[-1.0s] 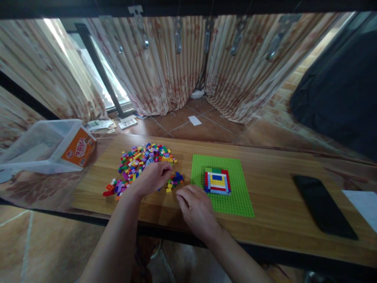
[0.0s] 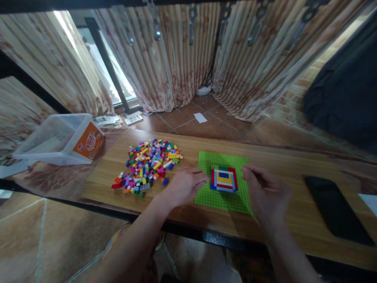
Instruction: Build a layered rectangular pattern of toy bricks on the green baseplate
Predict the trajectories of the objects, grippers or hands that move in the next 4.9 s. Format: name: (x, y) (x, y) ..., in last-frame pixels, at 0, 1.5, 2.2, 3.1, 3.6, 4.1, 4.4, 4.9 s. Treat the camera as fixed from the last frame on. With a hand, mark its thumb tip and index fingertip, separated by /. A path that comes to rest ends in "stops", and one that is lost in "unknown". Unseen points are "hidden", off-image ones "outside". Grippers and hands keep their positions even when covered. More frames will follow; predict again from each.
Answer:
left hand: (206, 182)/(208, 185) (211, 187)/(220, 173) (212, 187)/(220, 173) (189, 168)/(198, 161) (165, 167)/(175, 165) (174, 174)/(181, 175) (176, 174)/(182, 175) (175, 172)/(179, 173)
right hand: (246, 170)/(243, 168) (220, 182)/(233, 165) (220, 182)/(231, 165) (229, 175)/(238, 164) (233, 174)/(237, 168) (232, 175)/(233, 170) stops

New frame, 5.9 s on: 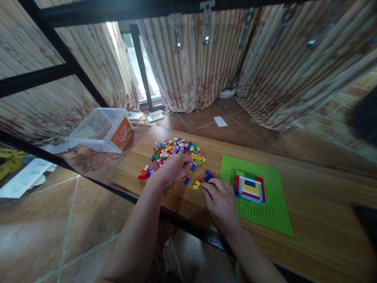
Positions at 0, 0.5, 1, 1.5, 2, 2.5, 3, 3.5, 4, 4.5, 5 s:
small teal brick: hidden (233, 192) (262, 201) stops
left hand: (189, 166)/(193, 168) (193, 165)/(197, 168) (201, 167)/(204, 170) (199, 167)/(203, 169) (198, 167)/(203, 168) (198, 167)/(202, 169) (197, 167)/(201, 169) (189, 162)/(192, 166) (171, 166)/(177, 167) (161, 177)/(166, 176) (180, 177)/(184, 175)
right hand: (204, 188)/(201, 186) (235, 197)/(230, 195) (266, 204)/(261, 200) (262, 202)/(260, 197) (268, 198)/(268, 196) (264, 198)/(266, 201) (265, 197)/(265, 198) (266, 188)/(265, 192) (226, 194)/(225, 196) (216, 195)/(214, 196) (207, 195)/(205, 196)

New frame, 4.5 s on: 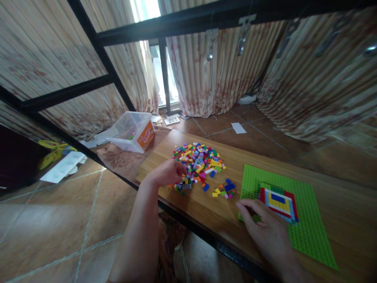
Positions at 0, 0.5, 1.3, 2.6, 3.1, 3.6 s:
small red brick: hidden hidden hidden (272, 202) (281, 207) (302, 223)
left hand: (182, 180)/(186, 179) (200, 182)/(204, 180) (202, 178)/(205, 179) (277, 210)/(274, 198) (286, 214)/(283, 209) (267, 202)/(270, 203)
right hand: (240, 206)/(237, 207) (230, 205)/(226, 205) (227, 208)/(226, 213) (274, 209)/(267, 198) (289, 213)/(281, 209) (307, 223)/(302, 222)

